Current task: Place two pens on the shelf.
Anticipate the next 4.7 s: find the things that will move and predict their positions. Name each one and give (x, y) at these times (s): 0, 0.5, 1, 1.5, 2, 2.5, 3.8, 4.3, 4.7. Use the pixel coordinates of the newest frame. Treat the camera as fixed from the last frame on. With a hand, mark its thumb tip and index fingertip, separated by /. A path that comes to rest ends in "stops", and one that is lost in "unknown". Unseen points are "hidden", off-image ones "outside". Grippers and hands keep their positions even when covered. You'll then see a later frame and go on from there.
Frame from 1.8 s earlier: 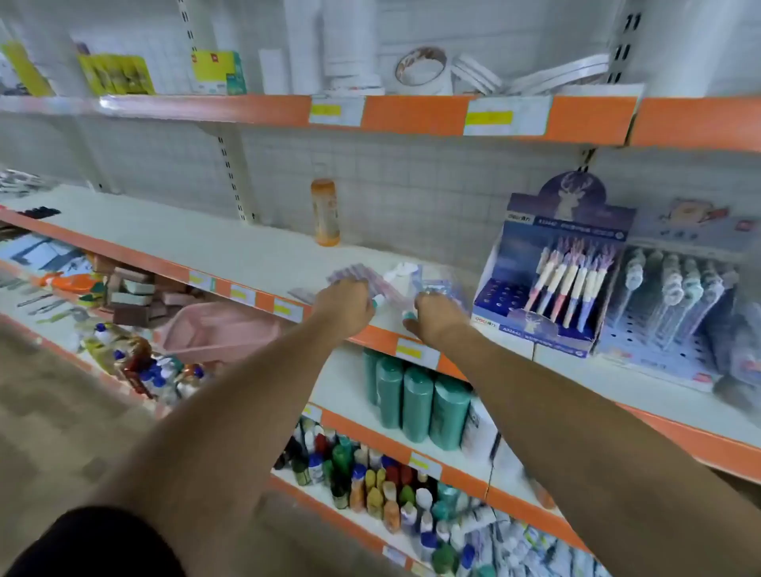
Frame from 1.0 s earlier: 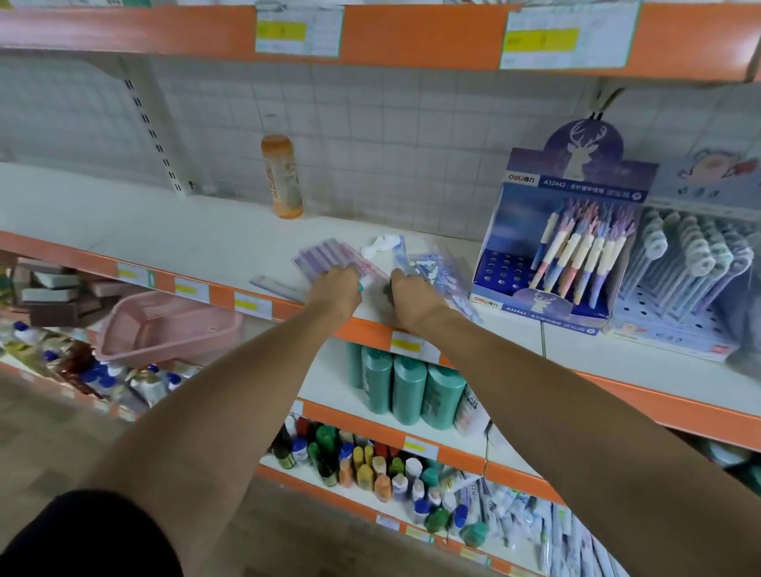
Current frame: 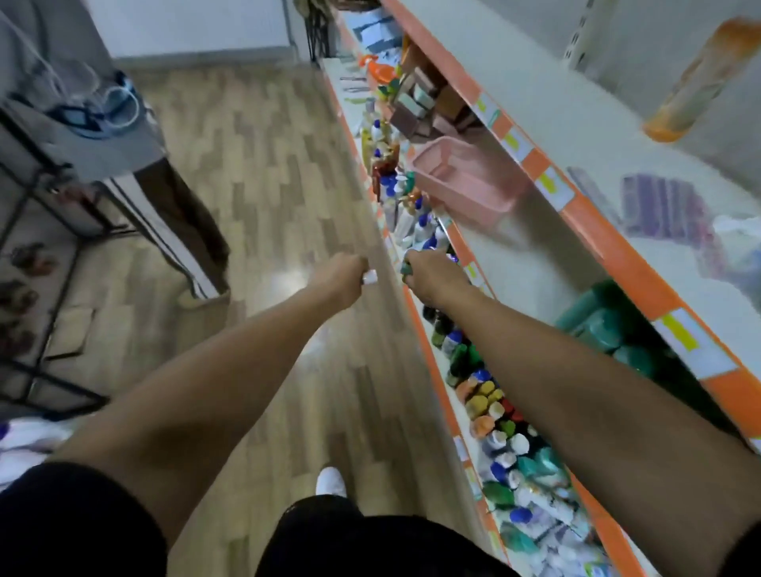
teal and white glue stick: (369, 277) (310, 263) (319, 182) (309, 141) (293, 89) (283, 50) outside outside outside
teal and white glue stick: (407, 270) (349, 262) (341, 190) (330, 147) (311, 100) (300, 65) outside outside outside
left hand: (348, 280)/(357, 281) (297, 271)/(304, 271) (307, 193)/(313, 194) (299, 154)/(304, 155) (286, 103)/(291, 104) (275, 63)/(280, 65) outside outside outside
right hand: (410, 272)/(413, 268) (355, 263)/(358, 263) (351, 187)/(349, 189) (334, 146)/(336, 147) (315, 99)/(316, 100) (304, 63)/(305, 66) outside outside outside

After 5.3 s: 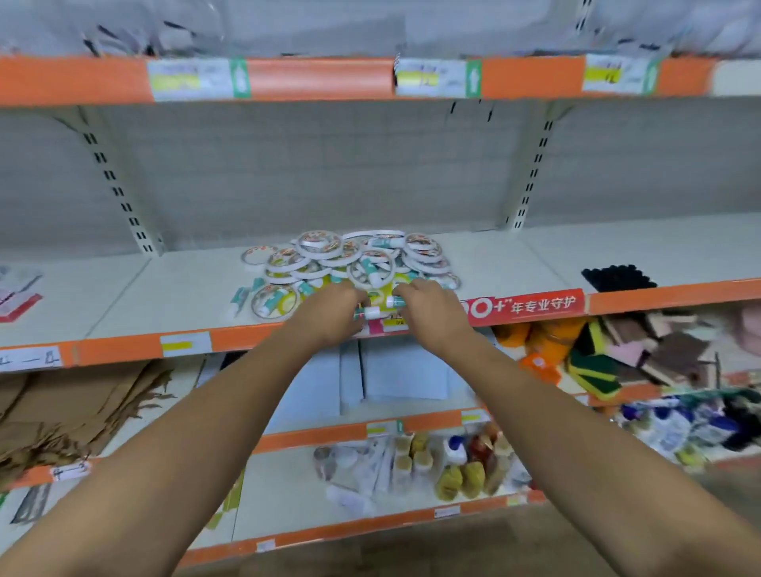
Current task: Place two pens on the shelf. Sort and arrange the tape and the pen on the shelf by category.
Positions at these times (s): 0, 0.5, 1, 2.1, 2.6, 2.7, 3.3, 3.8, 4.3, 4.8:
teal and white glue stick: (367, 313) (461, 293) (541, 276) (571, 270) (580, 266) (580, 265) (596, 267) stops
teal and white glue stick: (396, 302) (486, 293) (572, 273) (605, 263) (599, 266) (597, 266) (605, 265) (611, 265) stops
left hand: (363, 316)/(365, 306) (466, 290)/(466, 287) (545, 265)/(546, 264) (585, 262)/(579, 260) (596, 256)/(590, 258) (593, 256)/(585, 262) (558, 252)/(548, 249) (428, 253)/(413, 257) (339, 262)/(331, 250) (328, 249)/(327, 243)
right hand: (410, 307)/(397, 288) (503, 305)/(495, 284) (583, 280)/(580, 266) (607, 257)/(599, 253) (614, 255)/(604, 244) (612, 253)/(603, 247) (573, 243)/(568, 240) (452, 240)/(446, 237) (376, 243)/(374, 239) (356, 249)/(359, 242)

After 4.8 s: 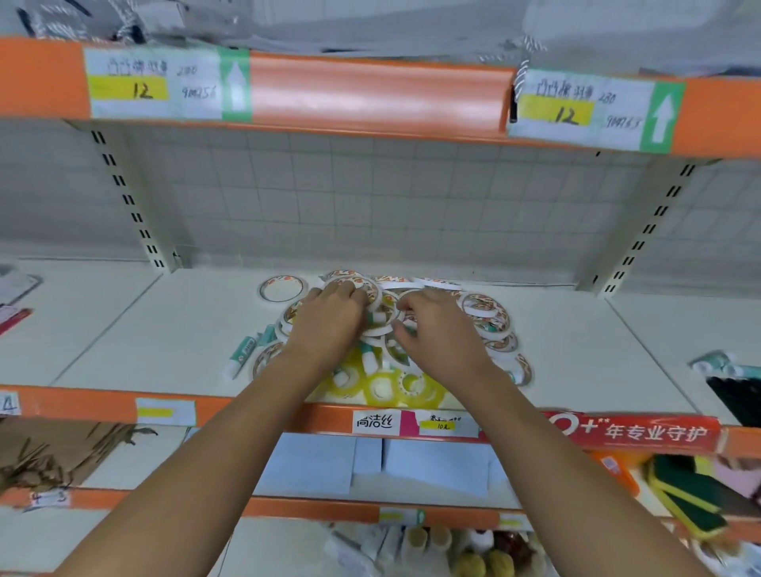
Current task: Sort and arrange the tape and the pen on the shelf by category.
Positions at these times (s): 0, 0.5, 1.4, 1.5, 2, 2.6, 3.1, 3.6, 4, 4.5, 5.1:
white tape roll: (353, 290) (308, 280) (114, 333) (115, 334) (135, 329) (131, 330) (131, 330) (131, 330) hidden hidden hidden
white tape roll: (380, 315) (363, 306) (171, 325) (171, 328) (166, 346) (158, 341) stops
white tape roll: hidden hidden (239, 306) (239, 306) (239, 306) (239, 306) (293, 303) (267, 295) (162, 300) (149, 332) (143, 332)
white tape roll: hidden hidden (324, 321) (324, 321) (324, 321) (325, 320) (327, 319) (310, 311) (187, 288) (164, 314) (156, 308)
left hand: (359, 308)/(360, 299) (304, 309)/(305, 301) (120, 359)/(132, 342) (122, 359)/(127, 345) (145, 348)/(153, 314) (246, 313)/(260, 298) (304, 327)/(311, 313) (265, 315)/(271, 305) (147, 322)/(152, 312) (117, 346)/(131, 337) (249, 315)/(256, 308)
right hand: (396, 319)/(401, 306) (350, 326)/(372, 311) (148, 354)/(174, 328) (138, 356)/(176, 331) (144, 369)/(178, 340) (280, 305)/(280, 300) (326, 349)/(333, 331) (313, 334)/(318, 321) (192, 311)/(196, 302) (173, 335)/(177, 331) (279, 314)/(281, 306)

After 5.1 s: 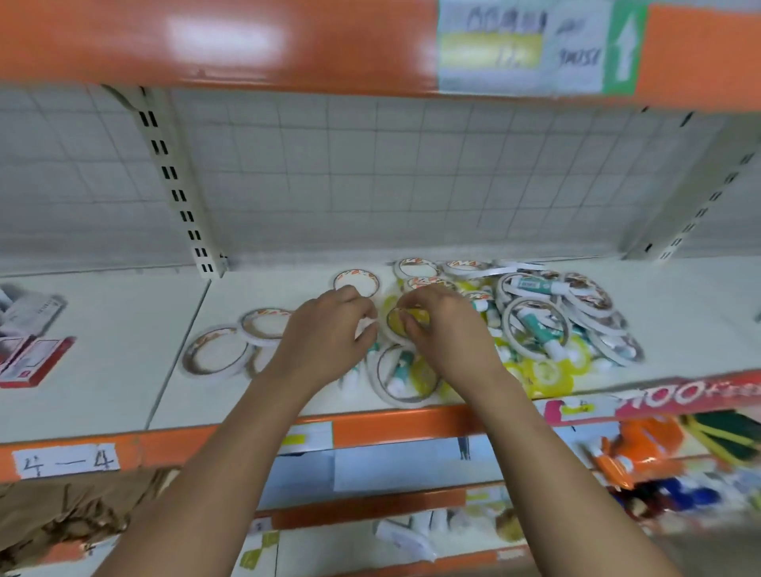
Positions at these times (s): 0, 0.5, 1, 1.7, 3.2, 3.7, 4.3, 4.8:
white tape roll: (428, 285) (428, 285) (395, 301) (342, 277) (232, 312) stops
white tape roll: (407, 321) (415, 323) (452, 316) (416, 278) (274, 303) stops
teal and white glue stick: (350, 379) (350, 379) (350, 379) (350, 379) (350, 379) (350, 342) (328, 302) (590, 323)
teal and white glue stick: (372, 342) (372, 342) (372, 342) (372, 342) hidden (372, 340) (368, 298) (597, 335)
left hand: (375, 320)/(374, 311) (394, 326)/(393, 320) (400, 297)/(410, 291) (347, 308)/(346, 299) (301, 325)/(299, 310) (357, 349)/(344, 334) (329, 312)/(322, 308) (564, 332)/(563, 324)
right hand: (405, 315)/(402, 306) (416, 344)/(419, 329) (460, 339)/(455, 323) (420, 305)/(418, 290) (329, 325)/(325, 310) (368, 323)/(367, 312) (369, 307)/(369, 281) (605, 343)/(611, 318)

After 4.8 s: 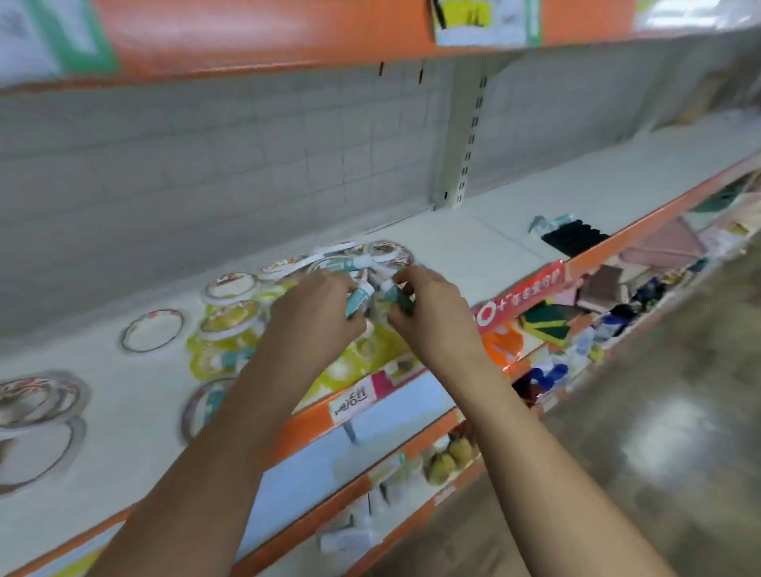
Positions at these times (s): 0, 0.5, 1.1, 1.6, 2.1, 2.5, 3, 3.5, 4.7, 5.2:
teal and white glue stick: (358, 297) (586, 255) (572, 208) (566, 206) (564, 197) (557, 207) (561, 207) (547, 211) (540, 212) (540, 211)
teal and white glue stick: (397, 296) (609, 262) (589, 212) (564, 210) (568, 199) (566, 203) (559, 210) (551, 218) (543, 212) (546, 212)
left hand: (355, 309)/(354, 301) (586, 258)/(574, 249) (567, 214)/(557, 213) (562, 213)/(553, 213) (554, 201)/(551, 211) (557, 210)/(541, 215) (549, 212)/(535, 207) (539, 210)/(518, 207) (534, 212)/(518, 209) (533, 213)/(519, 211)
right hand: (397, 304)/(398, 279) (605, 263)/(607, 248) (594, 214)/(587, 200) (572, 210)/(555, 205) (571, 204)/(556, 192) (569, 204)/(553, 197) (565, 206)/(546, 202) (553, 205)/(536, 197) (542, 211)/(527, 210) (541, 210)/(527, 209)

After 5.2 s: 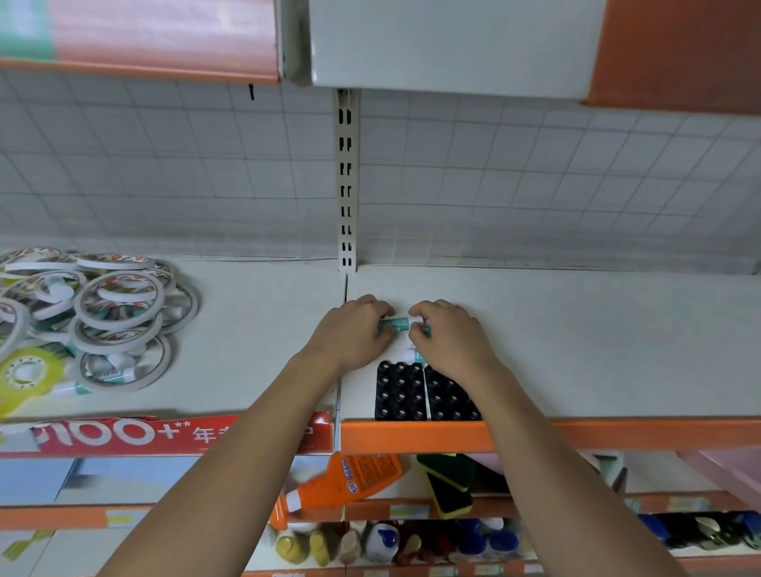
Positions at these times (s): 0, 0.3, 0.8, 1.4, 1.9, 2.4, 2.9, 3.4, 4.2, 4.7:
teal and white glue stick: (398, 324) (399, 324) (398, 323) (398, 320) (397, 317) (400, 318) (381, 327) (415, 321) (413, 328) (417, 330)
teal and white glue stick: (423, 328) (424, 328) (423, 327) (420, 329) (421, 326) (426, 327) (414, 352) (430, 336) stops
black pack of pens: (400, 391) (400, 391) (400, 391) (400, 391) (400, 391) (400, 391) (392, 388) (393, 388) (365, 337) (379, 309)
left hand: (391, 322)/(391, 309) (392, 323)/(391, 306) (388, 323)/(387, 302) (378, 327)/(383, 305) (382, 322)/(387, 300) (390, 319)/(400, 308) (370, 336)/(373, 325) (397, 321)/(409, 314) (362, 327)/(367, 310) (371, 299)/(378, 292)
right hand: (416, 323)/(411, 312) (416, 322)/(412, 310) (414, 320)/(409, 303) (411, 323)/(406, 305) (412, 318)/(408, 300) (419, 325)/(413, 305) (395, 361)/(390, 331) (430, 354)/(428, 300) (426, 350)/(420, 314) (430, 358)/(420, 322)

